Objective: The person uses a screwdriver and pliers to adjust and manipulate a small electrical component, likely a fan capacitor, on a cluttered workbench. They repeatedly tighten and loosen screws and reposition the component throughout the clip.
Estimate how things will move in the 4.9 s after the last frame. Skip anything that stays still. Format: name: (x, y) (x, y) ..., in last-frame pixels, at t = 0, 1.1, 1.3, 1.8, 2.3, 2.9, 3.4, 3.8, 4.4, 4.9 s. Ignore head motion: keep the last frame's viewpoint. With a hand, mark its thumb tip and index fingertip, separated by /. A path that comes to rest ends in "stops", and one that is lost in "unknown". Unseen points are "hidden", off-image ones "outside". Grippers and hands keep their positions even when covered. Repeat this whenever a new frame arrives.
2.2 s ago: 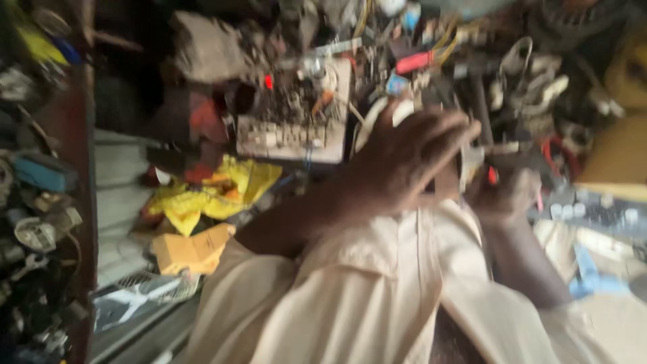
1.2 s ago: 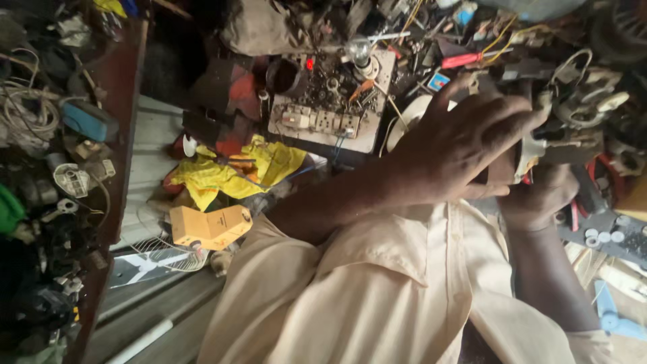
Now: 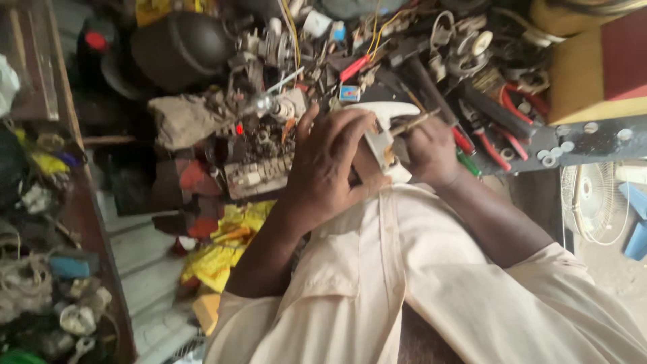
flat metal file: hidden hidden hidden (463, 138) (414, 100) (394, 103) (388, 113) (389, 117) (390, 118) (400, 118)
right hand: (400, 151)/(402, 132) (405, 160)/(404, 156) (405, 159)/(409, 158) (449, 172)/(474, 148) (445, 147)/(440, 119) (434, 144)/(429, 122) (422, 129)/(416, 112) (425, 129)/(415, 113) (423, 130)/(413, 114) (432, 142)/(420, 120)

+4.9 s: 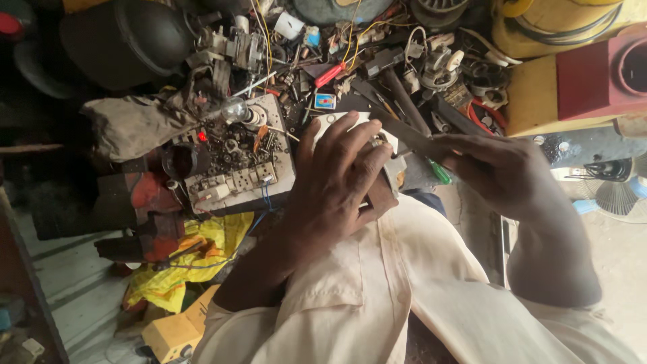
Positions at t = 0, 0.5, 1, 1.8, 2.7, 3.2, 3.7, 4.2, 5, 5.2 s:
flat metal file: (412, 136) (416, 142) (416, 144) (422, 150) (425, 152) (424, 149) (424, 130) (421, 118) (425, 134) (419, 115)
right hand: (446, 162)/(435, 140) (453, 169)/(445, 146) (453, 171)/(447, 146) (451, 175)/(449, 153) (438, 178)/(445, 160) (433, 182)/(443, 168) (448, 175)/(450, 161) (439, 162)/(447, 143) (438, 168)/(447, 154) (430, 157)/(440, 140)

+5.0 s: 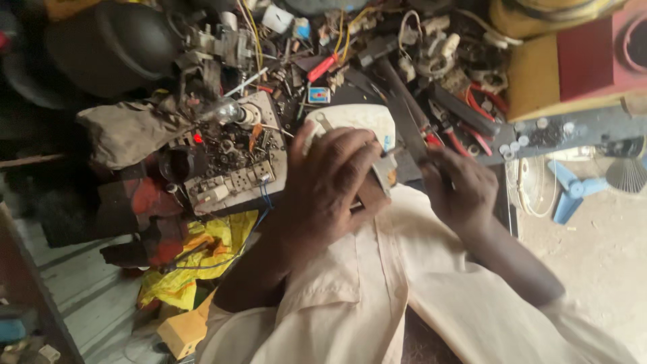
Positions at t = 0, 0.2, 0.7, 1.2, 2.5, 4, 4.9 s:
small electric motor with shaft: (369, 180) (368, 178) (369, 180) (371, 185) (371, 186) (363, 193) (369, 185)
flat metal file: (409, 131) (402, 113) (407, 118) (418, 118) (420, 102) (398, 111) (425, 95)
right hand: (425, 165)/(433, 150) (417, 154)/(425, 137) (422, 158)/(431, 139) (436, 157)/(447, 140) (432, 151)/(443, 128) (418, 135)/(415, 120) (433, 143)/(447, 124)

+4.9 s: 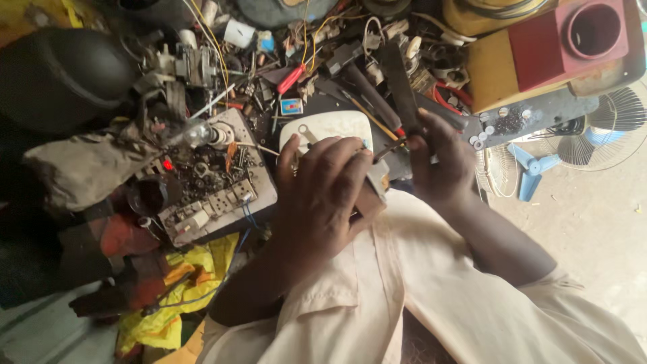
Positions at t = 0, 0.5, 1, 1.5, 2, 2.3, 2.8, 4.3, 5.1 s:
small electric motor with shaft: (364, 187) (361, 184) (367, 177) (366, 177) (364, 177) (364, 177) (360, 172) (344, 179) (345, 176)
flat metal file: (402, 91) (405, 129) (413, 112) (397, 128) (391, 122) (394, 125) (444, 111) (352, 108) (351, 117)
left hand: (382, 211)/(366, 148) (379, 208)/(366, 145) (378, 211)/(371, 148) (382, 202)/(372, 142) (381, 199)/(367, 141) (382, 201)/(370, 142) (379, 195)/(360, 139) (369, 189)/(353, 151) (374, 188)/(355, 147)
right hand: (416, 137)/(428, 118) (402, 155)/(409, 131) (413, 139)/(417, 113) (398, 155)/(396, 126) (401, 148)/(411, 114) (397, 147)/(407, 113) (445, 160)/(460, 134) (396, 142)/(397, 137) (396, 163)/(379, 136)

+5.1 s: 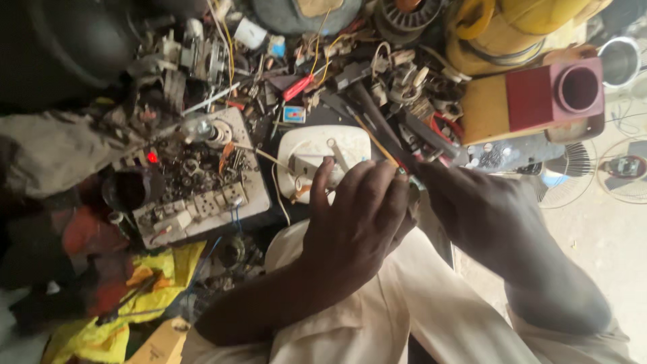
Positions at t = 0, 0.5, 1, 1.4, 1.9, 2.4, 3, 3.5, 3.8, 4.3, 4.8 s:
small electric motor with shaft: (384, 199) (391, 198) (396, 201) (410, 203) (411, 191) (406, 192) (415, 195) (405, 190) (398, 192) (393, 194) (397, 207)
flat metal file: (389, 140) (417, 132) (419, 140) (422, 124) (542, 158) (397, 137) (402, 161) (422, 145) (411, 158) (372, 138) (493, 136)
left hand: (410, 214)/(404, 172) (403, 216)/(405, 172) (399, 212)/(411, 169) (416, 225)/(424, 173) (412, 210)/(413, 159) (409, 204)/(411, 155) (414, 209)/(420, 160) (407, 208)/(408, 157) (406, 205)/(404, 152) (397, 211)/(392, 159) (404, 256)/(375, 200)
right hand: (431, 190)/(418, 162) (438, 154)/(432, 138) (438, 171)/(436, 148) (445, 170)/(446, 155) (510, 205)/(522, 187) (407, 172)/(416, 162) (415, 199)/(425, 166) (442, 171)/(419, 139) (441, 174)/(414, 153) (391, 175)/(399, 149) (459, 174)/(468, 167)

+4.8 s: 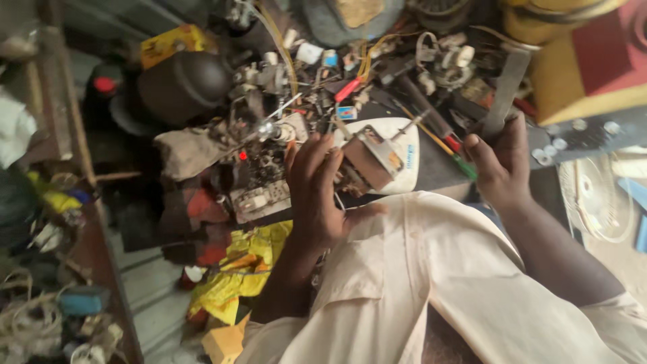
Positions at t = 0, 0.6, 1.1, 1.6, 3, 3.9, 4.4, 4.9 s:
flat metal file: (504, 94) (462, 92) (420, 97) (419, 100) (404, 124) (391, 127) (412, 138) (380, 126)
left hand: (385, 209)/(334, 152) (336, 198)/(318, 195) (337, 197)/(322, 190) (330, 191)/(318, 185) (379, 188)/(335, 136) (391, 184)/(366, 128) (394, 191)/(364, 129) (393, 188)/(359, 126)
right hand: (471, 140)/(483, 132) (454, 102)/(442, 112) (421, 123)/(409, 118) (410, 112)/(409, 122) (409, 154)/(419, 121) (414, 149)/(408, 122) (430, 155)/(414, 131) (420, 154)/(406, 125)

